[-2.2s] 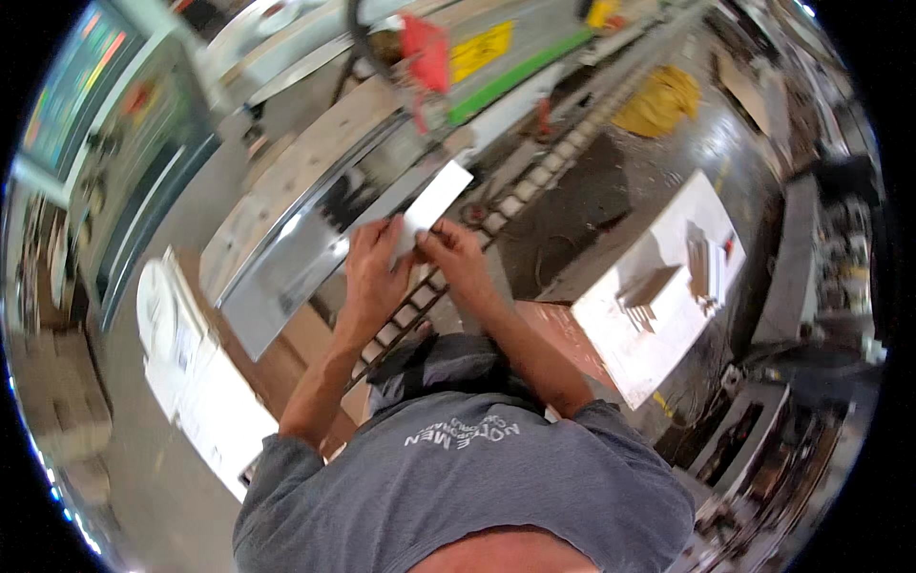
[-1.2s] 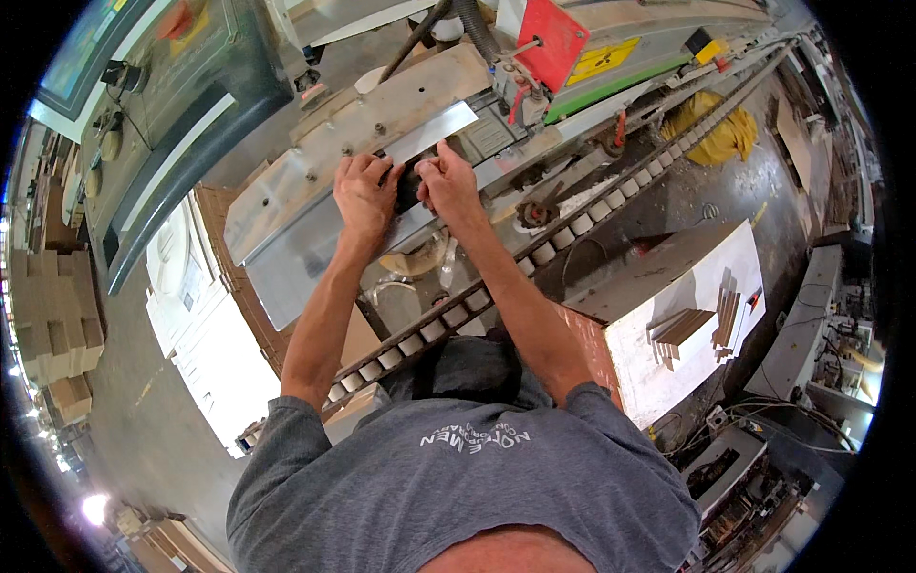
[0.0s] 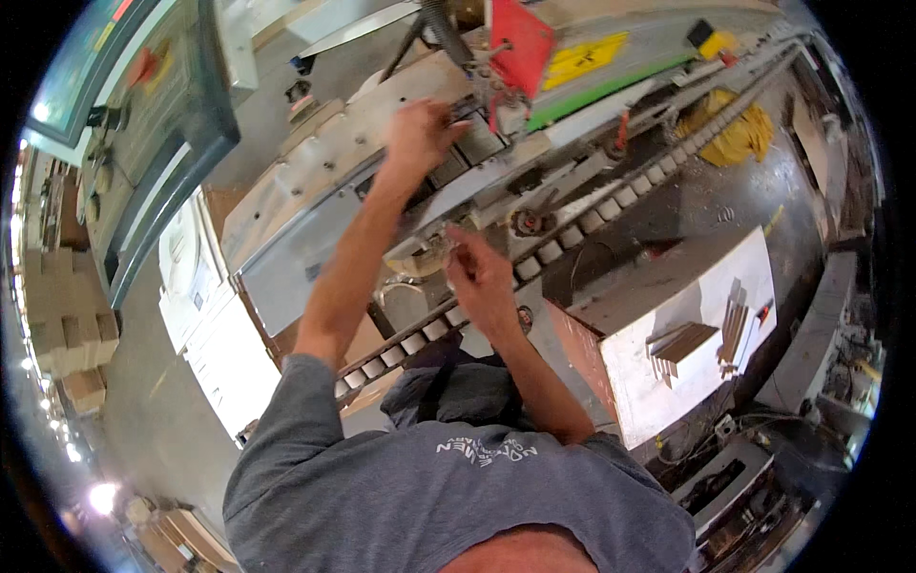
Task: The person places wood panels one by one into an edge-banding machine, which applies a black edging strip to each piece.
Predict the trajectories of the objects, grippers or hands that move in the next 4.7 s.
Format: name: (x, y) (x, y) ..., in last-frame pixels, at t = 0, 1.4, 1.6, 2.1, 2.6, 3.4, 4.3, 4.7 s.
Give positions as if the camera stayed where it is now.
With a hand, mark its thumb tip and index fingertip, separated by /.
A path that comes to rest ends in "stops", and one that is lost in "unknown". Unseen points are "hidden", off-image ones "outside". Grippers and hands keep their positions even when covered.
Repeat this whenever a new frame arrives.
small white wood panel: hidden (672, 349) (547, 266) (422, 151) (424, 149) (426, 139) hidden hidden
left hand: (463, 128)/(436, 127) (569, 324)/(573, 299) (531, 309)/(525, 273) (423, 176)/(413, 171) (413, 175)/(406, 169) (397, 174)/(398, 167) (414, 151)/(406, 146) (478, 287)/(477, 284)
right hand: (454, 262)/(455, 232) (639, 366)/(638, 370) (521, 307)/(532, 292) (419, 197)/(419, 179) (427, 169)/(431, 153) (418, 171)/(417, 168) (497, 259)/(503, 231) (696, 365)/(701, 368)

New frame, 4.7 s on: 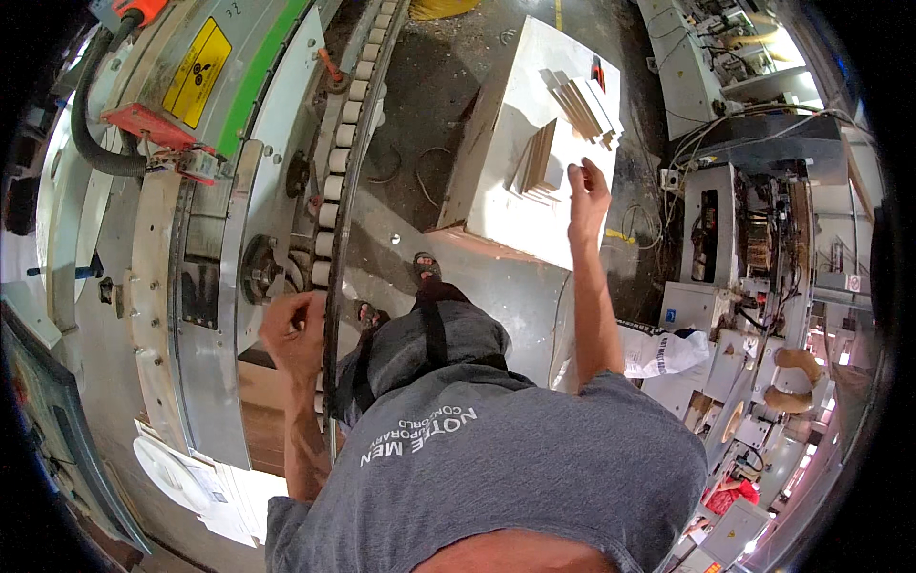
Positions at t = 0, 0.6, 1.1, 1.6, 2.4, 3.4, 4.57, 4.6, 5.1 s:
small white wood panel: (557, 158) (552, 139) (240, 259) (194, 246) (189, 298) (199, 193) hidden hidden hidden
small white wood panel: hidden hidden hidden hidden hidden hidden (548, 165) (549, 163) (305, 278)
left hand: (311, 299)/(307, 298) (343, 283)/(333, 268) (246, 292)/(217, 281) (208, 272)/(203, 277) (198, 334)/(188, 338) (206, 213)/(199, 220) (329, 266)/(323, 267) (328, 265)/(321, 265) (297, 312)/(284, 289)
right hand: (567, 166)/(577, 163) (537, 160)/(546, 143) (260, 249)/(227, 249) (216, 264)/(213, 245) (203, 318)/(204, 314) (214, 227)/(209, 206) (540, 171)/(557, 168) (544, 170)/(560, 167) (344, 278)/(310, 261)

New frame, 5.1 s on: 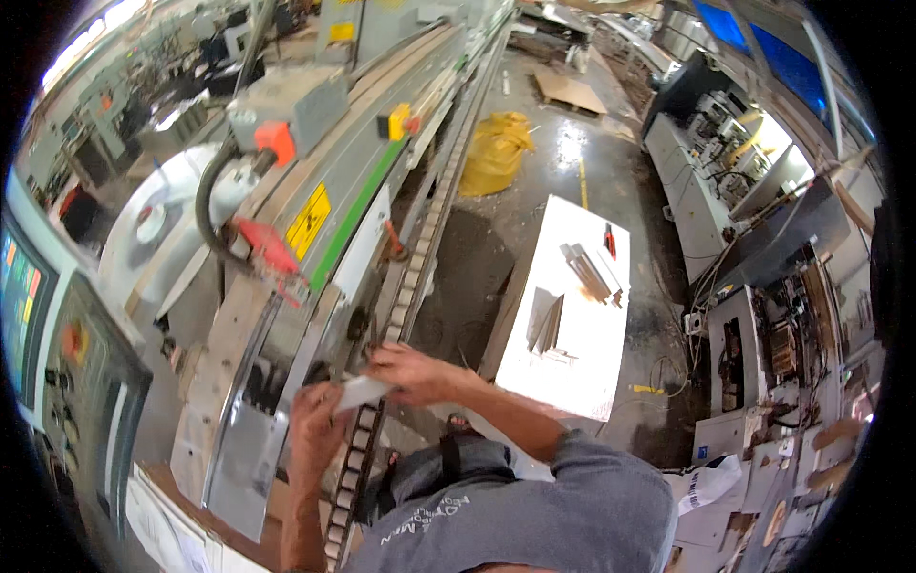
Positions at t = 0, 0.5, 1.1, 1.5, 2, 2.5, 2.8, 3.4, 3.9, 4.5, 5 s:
small white wood panel: (361, 391) (259, 354) (257, 348) (260, 344) (273, 318) (284, 290) hidden hidden hidden hidden hidden
small white wood panel: hidden hidden hidden hidden hidden hidden (553, 312) (573, 322) (383, 385) (247, 358) (249, 359)
left hand: (348, 415)/(344, 392) (260, 382)/(247, 374) (254, 384)/(246, 380) (256, 380)/(250, 381) (269, 350)/(266, 353) (292, 307)/(277, 314) (249, 375)/(246, 377) (386, 388)/(383, 385) (376, 408)/(371, 379) (261, 375)/(250, 368) (253, 390)/(240, 387)
right hand: (391, 399)/(366, 380) (286, 382)/(282, 359) (268, 368)/(269, 369) (270, 365)/(270, 366) (283, 339)/(281, 333) (321, 360)/(309, 335) (400, 371)/(392, 350) (562, 332)/(580, 330) (424, 386)/(398, 364) (271, 375)/(271, 373) (266, 380)/(265, 379)

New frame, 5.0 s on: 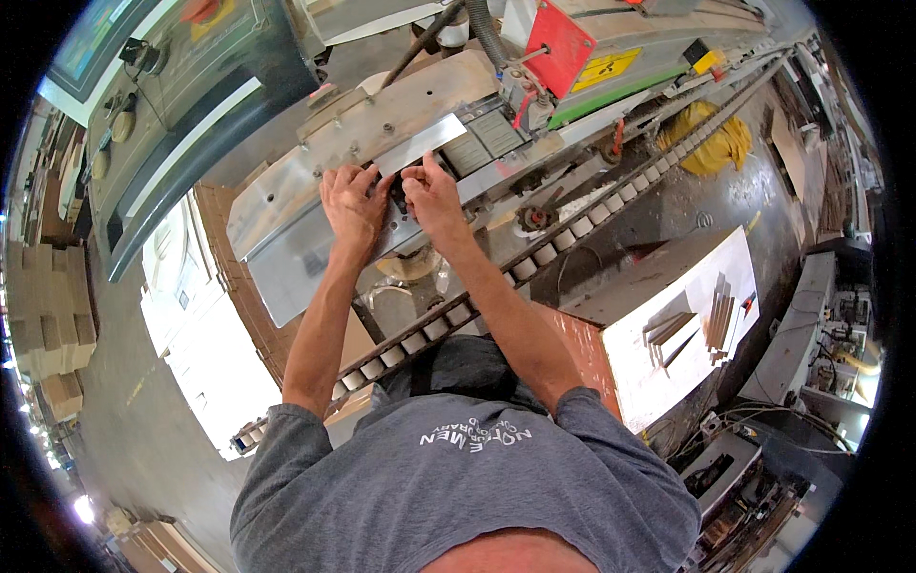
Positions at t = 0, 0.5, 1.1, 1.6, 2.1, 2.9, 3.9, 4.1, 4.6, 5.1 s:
small white wood panel: (417, 148) (436, 135) (477, 111) hidden hidden hidden hidden hidden hidden hidden
small white wood panel: (684, 352) (684, 352) (684, 352) (684, 352) (685, 349) (548, 273) (425, 139) (432, 139) (471, 117) hidden
left hand: (386, 179)/(374, 168) (404, 170)/(399, 162) (462, 136)/(459, 130) (405, 142)/(399, 137) (515, 254)/(518, 251) (503, 279)/(536, 251) (393, 175)/(386, 168) (397, 173)/(391, 168) (447, 144)/(439, 144) (466, 138)/(448, 135)
right hand: (408, 178)/(405, 175) (422, 170)/(422, 166) (470, 139)/(471, 126) (525, 239)/(530, 212) (673, 351)/(686, 359) (551, 295)/(552, 260) (419, 174)/(420, 162) (422, 173)/(423, 161) (460, 145)/(461, 132) (524, 250)/(530, 224)

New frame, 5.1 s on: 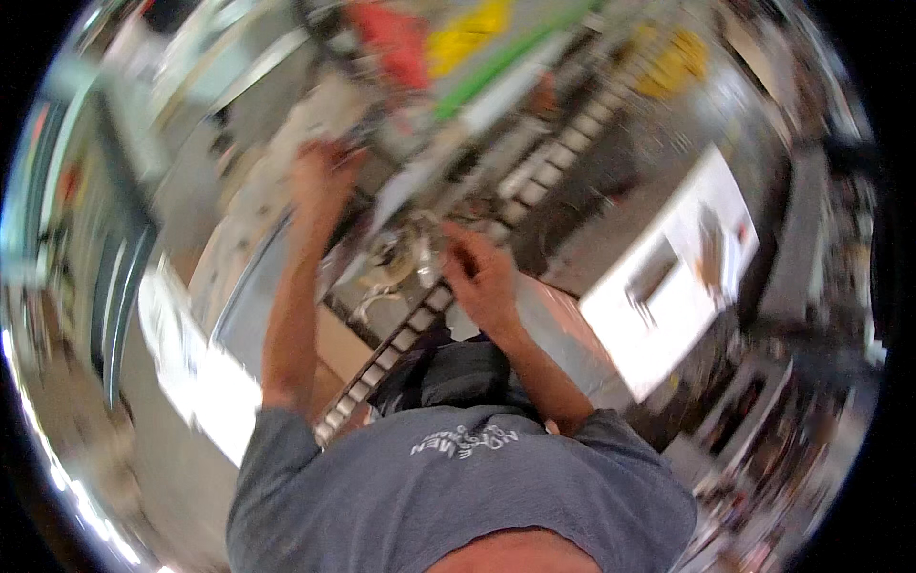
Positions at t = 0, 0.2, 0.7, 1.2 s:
small white wood panel: (664, 289) (664, 289) (666, 274) (480, 285)
left hand: (358, 157)/(342, 160) (332, 225)/(328, 227) (471, 288)/(471, 283) (448, 311)/(464, 280)
right hand: (445, 258)/(444, 228) (551, 284)/(558, 262) (645, 275)/(666, 284) (513, 299)/(506, 267)

